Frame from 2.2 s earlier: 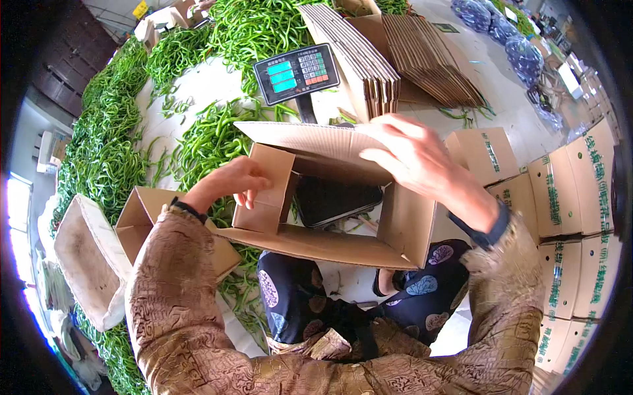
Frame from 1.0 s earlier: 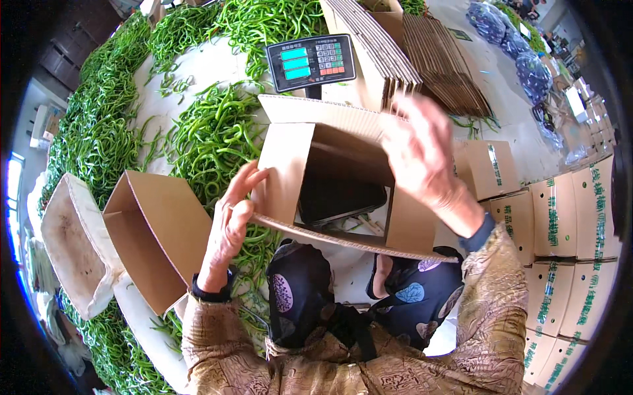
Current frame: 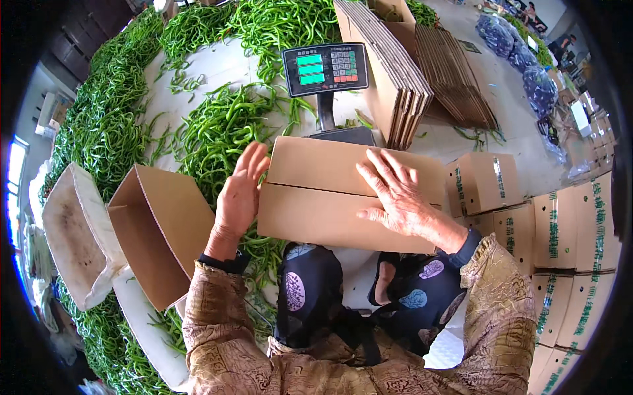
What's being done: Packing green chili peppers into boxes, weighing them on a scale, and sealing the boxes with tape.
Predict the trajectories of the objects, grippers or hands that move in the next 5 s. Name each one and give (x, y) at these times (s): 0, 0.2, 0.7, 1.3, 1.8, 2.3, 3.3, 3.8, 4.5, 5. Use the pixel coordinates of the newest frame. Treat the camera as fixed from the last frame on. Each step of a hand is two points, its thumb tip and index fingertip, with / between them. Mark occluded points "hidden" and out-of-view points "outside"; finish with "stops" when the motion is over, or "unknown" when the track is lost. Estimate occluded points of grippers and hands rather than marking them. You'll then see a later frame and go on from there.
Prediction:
brown cardboard box: (351, 195) (349, 194) (360, 198) (350, 203) (340, 209) (355, 201) (325, 193) (322, 189) (334, 196) (340, 196)
yellow tape dispenser: hidden hidden hidden (428, 248) (410, 256) (493, 200) (344, 183) (321, 185) (299, 183) (294, 185)
left hand: (246, 168)/(259, 144) (287, 147)/(288, 129) (290, 151)/(289, 136) (279, 140)/(278, 133) (272, 137)/(269, 132) (285, 146)/(283, 134) (305, 166)/(321, 164) (304, 177)/(305, 178) (273, 179)/(274, 182) (293, 180)/(292, 182)
right hand: (360, 217)/(363, 165) (358, 216)/(361, 165) (427, 172)/(437, 157) (439, 214)/(444, 203) (415, 263)/(422, 252) (497, 213)/(484, 205) (371, 213)/(384, 170) (358, 216)/(368, 169) (349, 210)/(356, 171) (345, 207)/(350, 171)

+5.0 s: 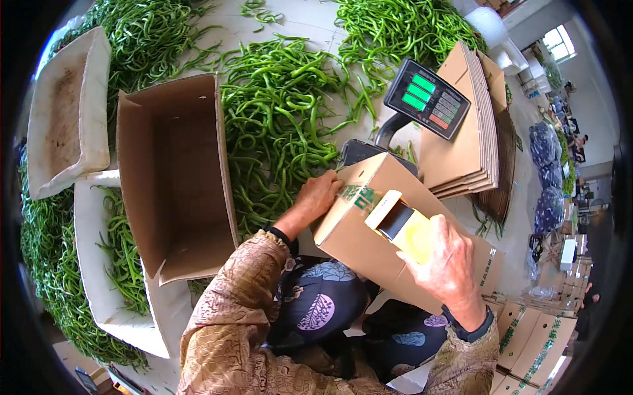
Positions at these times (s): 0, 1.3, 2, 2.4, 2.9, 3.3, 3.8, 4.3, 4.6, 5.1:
brown cardboard box: (391, 232) (402, 239) (389, 243) (384, 239) (375, 238) (365, 237) (354, 235) (400, 245) (390, 227) (397, 226)
brown cardboard box: (178, 178) (178, 178) (178, 178) (178, 178) (178, 178) (178, 178) (178, 178) (178, 178) (160, 171) (67, 166)
yellow tape dispenser: (404, 227) (464, 271) (466, 292) (454, 295) (428, 277) (409, 266) (389, 288) hidden hidden hidden
left hand: (339, 182)/(334, 182) (379, 171)/(368, 137) (370, 160)/(361, 131) (367, 155)/(363, 128) (366, 154)/(360, 126) (359, 146)/(353, 123) (357, 139)/(351, 119) (341, 178)/(335, 132) (199, 206)/(171, 180) (107, 253)/(98, 236)
right hand: (405, 254)/(432, 227) (448, 289)/(473, 264) (449, 305)/(470, 288) (440, 305)/(458, 292) (425, 289)/(436, 276) (402, 279)/(411, 272) (383, 289)/(392, 283) (466, 267)/(459, 253) (460, 267)/(462, 255) (462, 271)/(461, 260)

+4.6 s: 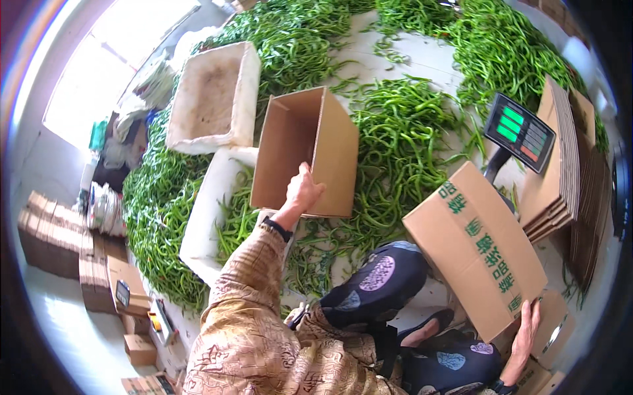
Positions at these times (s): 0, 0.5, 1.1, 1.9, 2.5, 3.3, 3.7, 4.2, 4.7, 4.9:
brown cardboard box: (477, 252) (478, 251) (479, 247) (481, 249) (479, 250) (464, 259) (501, 238) (477, 250) (493, 255) (533, 261)
brown cardboard box: (305, 153) (247, 113) (161, 221) (204, 106) (306, 83) (476, 76) (489, 98) stops
left hand: (327, 188)/(310, 163) (250, 177)/(248, 164) (176, 237)/(172, 233) (216, 148)/(214, 141) (302, 116)/(299, 110) (471, 90)/(466, 82) (449, 193)/(452, 153) (435, 169)/(428, 166) (416, 148)/(421, 155) (435, 144)/(433, 147)
right hand: (528, 305)/(535, 297) (528, 306)/(532, 298) (536, 296)/(548, 279) (523, 316)/(536, 302) (511, 324)/(515, 319) (516, 317)/(512, 308) (550, 297)/(537, 281) (515, 284)/(501, 274) (555, 286)/(552, 272) (542, 296)/(550, 294)

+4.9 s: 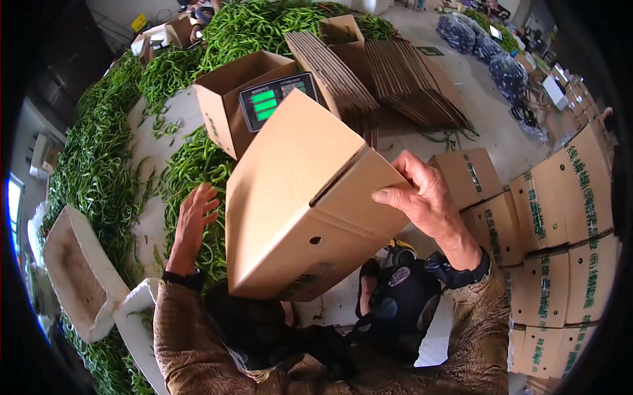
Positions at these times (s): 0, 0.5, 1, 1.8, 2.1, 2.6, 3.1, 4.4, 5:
brown cardboard box: (307, 202) (291, 208) (302, 198) (312, 212) (304, 212) (329, 194) (317, 198) stops
left hand: (205, 186)/(214, 185) (263, 137)/(250, 137) (258, 200)/(252, 179) (263, 216)/(252, 197) (288, 220)/(253, 197) (305, 193)/(285, 179) (242, 310)/(237, 305) (249, 259)/(254, 252) (264, 264)/(256, 257)
right hand: (382, 197)/(392, 185) (329, 232)/(346, 214) (319, 285)/(311, 278) (371, 204)/(370, 204) (348, 207)/(369, 186) (369, 182)/(369, 179) (355, 192)/(344, 170) (279, 275)/(282, 273) (267, 261)/(270, 262)

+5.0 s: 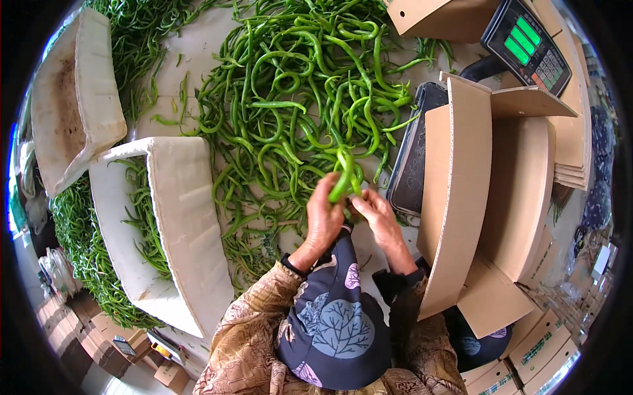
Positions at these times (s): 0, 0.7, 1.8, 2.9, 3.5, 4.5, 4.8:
bunch of green chili peppers: (345, 178) (379, 202) (406, 207) (390, 209) (393, 195) (499, 245) (535, 243)
bunch of green chili peppers: hidden hidden hidden (330, 154) (186, 209) outside (528, 334)
left hand: (348, 194)/(341, 176) (335, 163)/(335, 154) (275, 235)/(276, 216) (312, 179)/(306, 133) (154, 213)/(176, 132) outside (468, 360)/(519, 360)
right hand: (358, 196)/(356, 195) (379, 208)/(377, 205) (385, 221)/(390, 220) (373, 235)/(379, 231) (377, 235)/(380, 233) (536, 329)/(529, 302) (507, 376)/(531, 306)

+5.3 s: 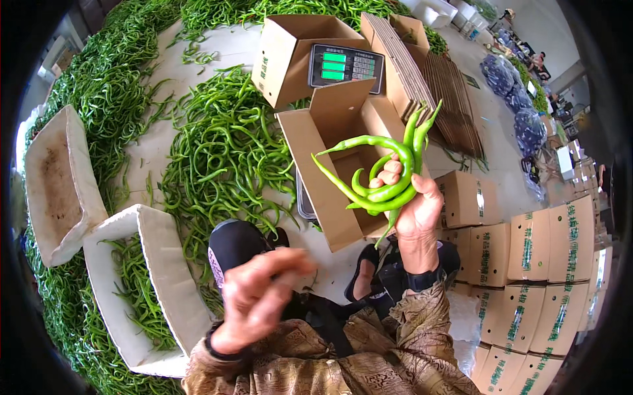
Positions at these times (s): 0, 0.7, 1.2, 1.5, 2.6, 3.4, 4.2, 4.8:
bunch of green chili peppers: (384, 173) (407, 150) hidden hidden hidden (359, 183) stops
bunch of green chili peppers: hidden hidden hidden hidden hidden hidden (175, 171) (150, 157)
left hand: (290, 279)/(294, 248) (216, 272)/(218, 267) (212, 276)/(210, 271) (232, 252)/(231, 236) (232, 206)/(248, 185) (237, 211)/(251, 200) (181, 182)/(166, 163) (130, 148)/(142, 138)
right hand: (420, 179)/(396, 157) (401, 163)/(399, 147) (352, 214)/(357, 192) (343, 267)/(334, 261) (314, 267)/(312, 261) (309, 267)/(307, 260) (299, 264)/(296, 256) (292, 243)/(291, 230)

